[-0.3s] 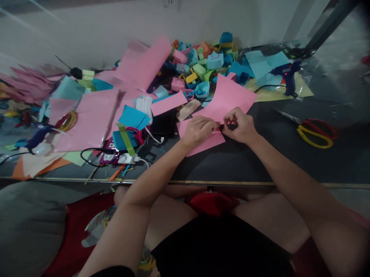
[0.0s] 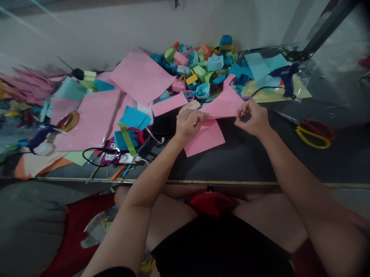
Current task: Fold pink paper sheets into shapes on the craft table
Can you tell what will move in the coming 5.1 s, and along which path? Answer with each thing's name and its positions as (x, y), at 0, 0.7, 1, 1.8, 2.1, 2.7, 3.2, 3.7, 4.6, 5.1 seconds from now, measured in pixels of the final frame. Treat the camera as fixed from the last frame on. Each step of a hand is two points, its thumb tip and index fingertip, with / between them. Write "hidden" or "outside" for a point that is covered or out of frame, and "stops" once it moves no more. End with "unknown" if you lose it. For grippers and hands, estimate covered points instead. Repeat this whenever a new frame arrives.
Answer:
large pink paper sheet: (224, 105) (220, 97) (224, 109) (239, 121) (219, 138) (225, 143) (224, 137) (223, 129) stops
small pink paper sheet: (203, 136) (203, 136) (197, 131) (218, 129) (198, 140) stops
pink paper strip: (170, 104) (170, 104) (170, 104) (170, 104) (173, 102) (219, 114) (220, 110) (221, 105) stops
left hand: (207, 115)/(201, 122) (195, 108)/(190, 115) (225, 143)/(224, 136) (208, 123)/(211, 122) (179, 105)/(174, 105) (213, 124)/(217, 118) (218, 123)/(212, 106) (206, 108)/(205, 111) stops

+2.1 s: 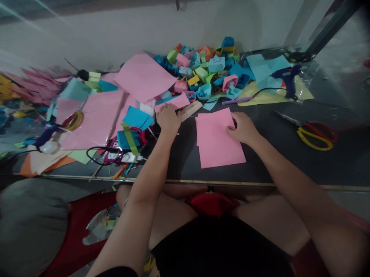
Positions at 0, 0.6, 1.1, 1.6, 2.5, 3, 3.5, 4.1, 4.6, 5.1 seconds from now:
large pink paper sheet: (220, 138) (226, 144) (225, 138) (224, 130) (223, 129) (223, 129) (223, 130) (219, 132) (226, 120) (226, 127)
pink paper strip: (175, 102) (220, 115) (221, 111) (221, 106) (222, 107) (222, 107) (221, 107) (220, 110) (223, 128) (226, 144)
left hand: (181, 106)/(176, 105) (214, 125)/(219, 119) (219, 123)/(214, 107) (207, 109)/(206, 112) (205, 107)/(206, 110) (205, 108)/(206, 109) (205, 107)/(206, 109) (207, 107)/(205, 112) (202, 139)/(216, 137) (211, 140)/(213, 141)
right hand: (228, 127)/(228, 123) (230, 121)/(228, 116) (228, 113)/(229, 118) (239, 106)/(236, 115) (238, 106)/(237, 114) (238, 105)/(238, 116) (241, 103)/(244, 118) (227, 116)/(231, 122) (249, 135)/(235, 132) (241, 146)/(237, 140)

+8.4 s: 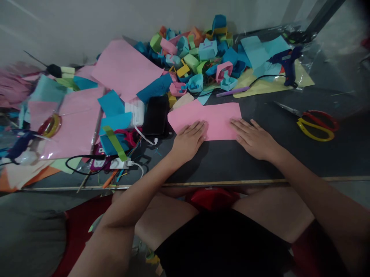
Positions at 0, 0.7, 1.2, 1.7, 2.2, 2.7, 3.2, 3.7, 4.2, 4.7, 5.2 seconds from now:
large pink paper sheet: (221, 122) (222, 121) (222, 118) (222, 121) (221, 120) (220, 121) (218, 120) (218, 112) (221, 109) (219, 110) (213, 95)
pink paper strip: hidden hidden hidden hidden hidden (197, 123) (185, 103) (174, 111) stops
left hand: (203, 136)/(208, 123) (232, 149)/(217, 130) (235, 165)/(217, 130) (235, 161)/(218, 129) (216, 136)/(213, 133) (190, 125)/(192, 127) (187, 111)/(180, 113) (210, 125)/(215, 122) (214, 128)/(216, 124) (208, 125)/(217, 120) (199, 119)/(209, 110)
right hand: (236, 136)/(226, 122) (236, 136)/(226, 122) (225, 144)/(217, 130) (238, 153)/(232, 138) (234, 140)/(234, 138) (235, 136)/(233, 117) (231, 134)/(225, 126) (231, 124)/(224, 121) (221, 125)/(220, 130) (233, 118)/(232, 121) (247, 101)/(251, 98)

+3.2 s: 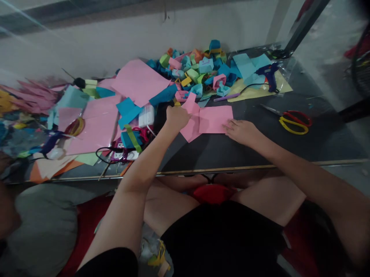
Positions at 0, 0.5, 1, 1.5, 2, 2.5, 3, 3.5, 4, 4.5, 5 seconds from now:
large pink paper sheet: (215, 120) (215, 113) (217, 111) (215, 111) (211, 100) (218, 102) (214, 98) (213, 99) (212, 97) (212, 93) (210, 97)
left hand: (190, 113)/(183, 115) (208, 123)/(213, 122) (211, 126)/(214, 124) (207, 124)/(214, 120) (199, 119)/(208, 112) (206, 117)/(196, 97) (202, 109)/(198, 102) (210, 119)/(208, 122) (209, 119)/(207, 122) (206, 118)/(206, 119) (203, 109)/(196, 120)
right hand: (226, 131)/(221, 125) (225, 122)/(220, 120) (217, 123)/(217, 127) (227, 117)/(226, 120) (237, 103)/(241, 101) (227, 108)/(226, 108) (227, 106)/(227, 115) (229, 105)/(230, 114) (218, 116)/(223, 119) (228, 105)/(227, 114) (225, 106)/(227, 117)

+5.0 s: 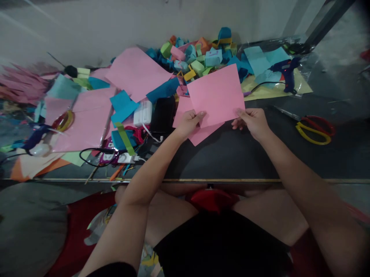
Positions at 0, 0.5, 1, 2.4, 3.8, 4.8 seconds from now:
large pink paper sheet: (217, 95) (218, 98) (218, 101) (219, 107) (221, 106) (219, 111)
left hand: (207, 109)/(199, 121) (210, 114)/(202, 122) (212, 117)/(207, 117) (200, 106)/(190, 96) (194, 105)/(193, 106) (199, 109)/(191, 95)

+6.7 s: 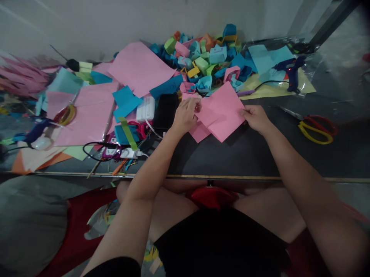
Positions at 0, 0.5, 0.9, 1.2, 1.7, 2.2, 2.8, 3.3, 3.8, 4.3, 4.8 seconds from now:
left hand: (194, 113)/(198, 109) (193, 114)/(199, 110) (192, 115)/(197, 112) (193, 114)/(199, 112) (193, 112)/(197, 114) (195, 110)/(194, 117) (189, 114)/(197, 113) (189, 114)/(193, 118) stops

